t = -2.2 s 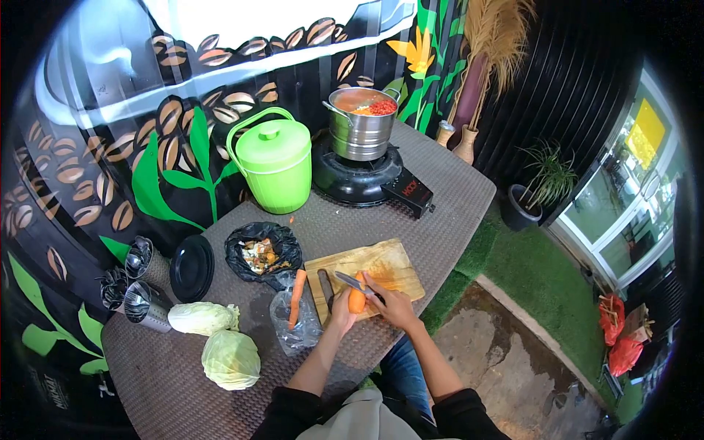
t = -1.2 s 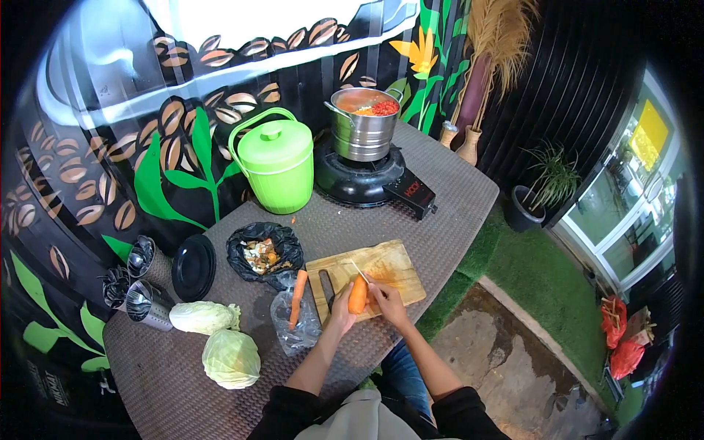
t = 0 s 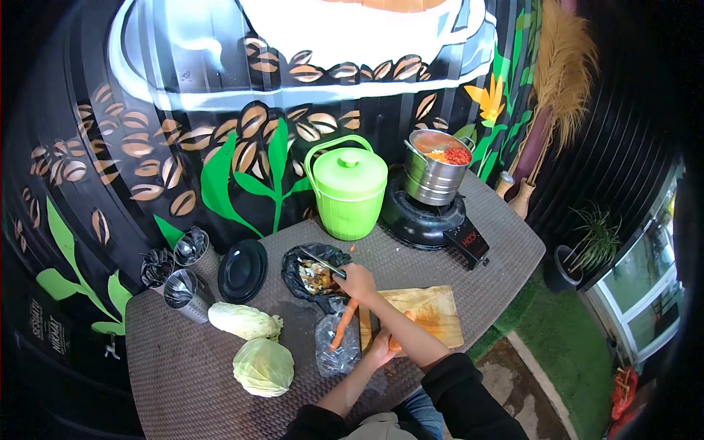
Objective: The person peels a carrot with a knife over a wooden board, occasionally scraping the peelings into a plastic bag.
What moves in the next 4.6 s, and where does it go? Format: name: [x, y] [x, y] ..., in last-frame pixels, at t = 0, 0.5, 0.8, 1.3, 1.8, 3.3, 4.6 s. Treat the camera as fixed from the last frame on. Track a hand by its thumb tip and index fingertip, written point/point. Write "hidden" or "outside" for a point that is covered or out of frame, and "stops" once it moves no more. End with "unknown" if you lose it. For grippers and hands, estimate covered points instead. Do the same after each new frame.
black-handled steel knife: [329, 266] [426, 301] [427, 336] [415, 335] [412, 332] stops
right hand: [334, 279]/[338, 273] [431, 311]/[434, 294] [435, 348]/[441, 326] [421, 345]/[428, 322] [418, 344]/[424, 321] [417, 342]/[422, 319] [414, 341]/[414, 323]

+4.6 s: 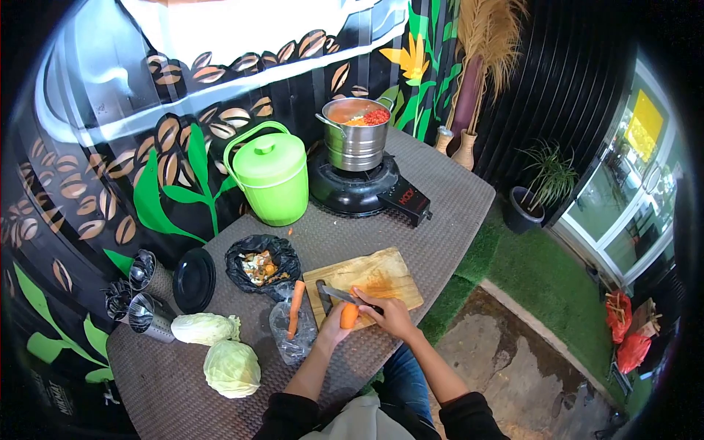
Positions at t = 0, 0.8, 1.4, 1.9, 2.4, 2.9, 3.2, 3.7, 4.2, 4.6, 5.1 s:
black-handled steel knife: [352, 299] [369, 296] [274, 259] [258, 249] [356, 277] [356, 300] [360, 301] [363, 300] [358, 297] [358, 297] [373, 291]
left hand: [345, 299]/[354, 297] [345, 293]/[357, 292] [335, 297]/[345, 296] [342, 300]/[349, 302] [352, 301]/[352, 292] [362, 311]/[363, 297] [367, 316]/[366, 298] [368, 318]/[368, 301] [366, 316]/[366, 298] [367, 316]/[366, 298] [364, 307]/[362, 292]
right hand: [361, 310]/[357, 292] [366, 296]/[360, 289] [277, 256]/[287, 274] [260, 260]/[269, 255] [364, 283]/[365, 261] [366, 309]/[368, 284] [370, 307]/[368, 284] [372, 307]/[367, 288] [367, 306]/[365, 287] [368, 306]/[365, 294] [372, 294]/[366, 284]

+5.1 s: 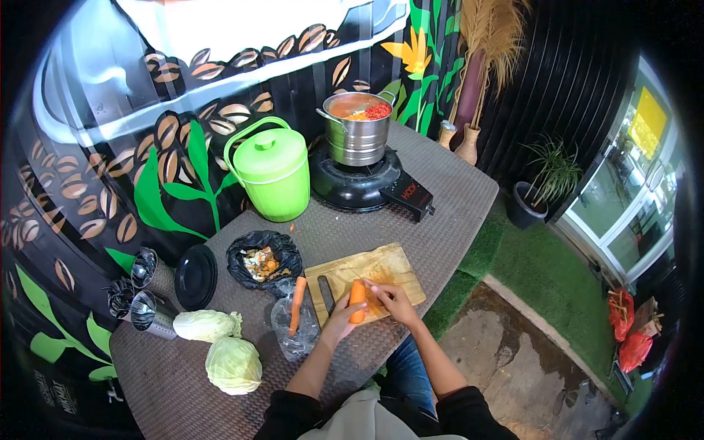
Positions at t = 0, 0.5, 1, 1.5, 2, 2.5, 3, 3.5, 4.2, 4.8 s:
left hand: [365, 304]/[364, 288] [353, 292]/[365, 292] [357, 294]/[365, 294] [356, 295]/[365, 294] [352, 291]/[362, 292] [356, 294]/[365, 292] [352, 291]/[364, 292] stops
right hand: [373, 290]/[368, 280] [377, 302]/[372, 283] [379, 304]/[370, 286] [375, 303]/[370, 286] [373, 297]/[368, 285] [374, 304]/[370, 286] [366, 297]/[366, 280] [373, 303]/[372, 286] [371, 302]/[366, 284] [368, 299]/[366, 288]

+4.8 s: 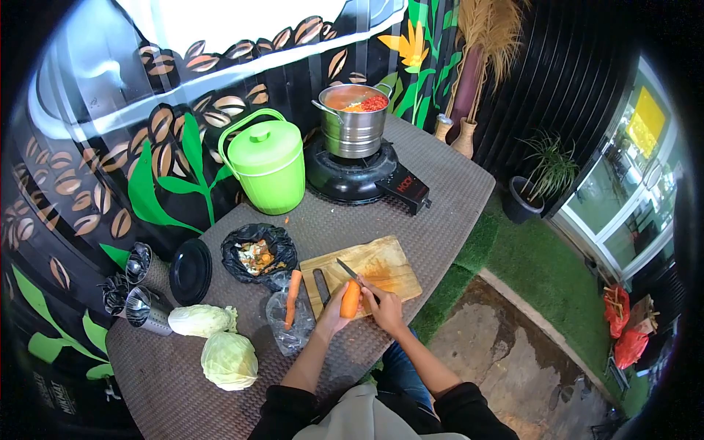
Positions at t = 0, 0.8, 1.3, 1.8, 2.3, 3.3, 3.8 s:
black-handled steel knife: [357, 278] [282, 260] [262, 254] [346, 242] [354, 310] stops
right hand: [365, 292]/[362, 281] [291, 265]/[279, 252] [270, 263]/[269, 251] [352, 250]/[351, 234] [367, 322]/[362, 309] [366, 319]/[358, 301] [364, 319]/[356, 301]

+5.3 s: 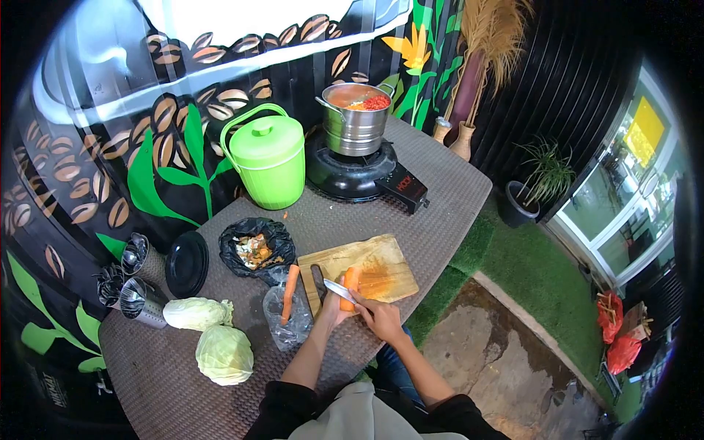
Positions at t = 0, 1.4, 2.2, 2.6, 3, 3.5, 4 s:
black-handled steel knife: [349, 295] [349, 288] [351, 285] [354, 286] [365, 275] [357, 289] [354, 288]
right hand: [359, 308]/[354, 290] [358, 303]/[356, 285] [360, 300]/[358, 282] [365, 300]/[360, 280] [373, 289]/[374, 271] [367, 299]/[363, 278] [365, 299]/[359, 282]

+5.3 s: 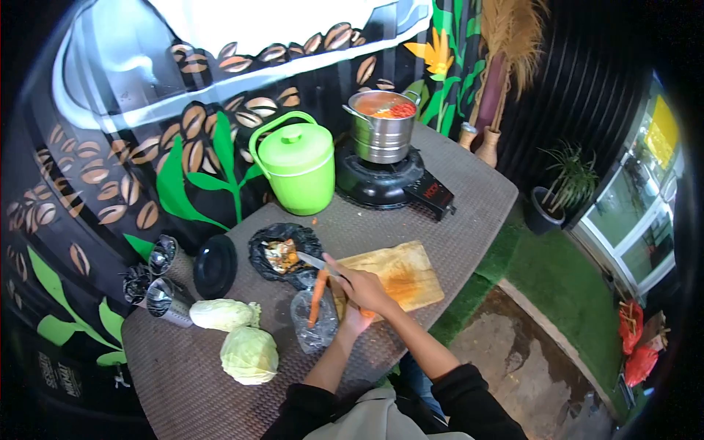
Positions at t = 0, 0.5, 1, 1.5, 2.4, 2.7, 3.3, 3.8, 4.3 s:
black-handled steel knife: [324, 266] [276, 254] [282, 254] [322, 245] [375, 310] [374, 307] [376, 305] [373, 301] [373, 298]
right hand: [341, 280]/[332, 259] [284, 261]/[276, 254] [288, 264]/[279, 245] [332, 250]/[328, 230] [387, 319]/[384, 297] [386, 316]/[380, 297] [386, 315]/[380, 297] [384, 313]/[379, 299] [384, 311]/[380, 293]

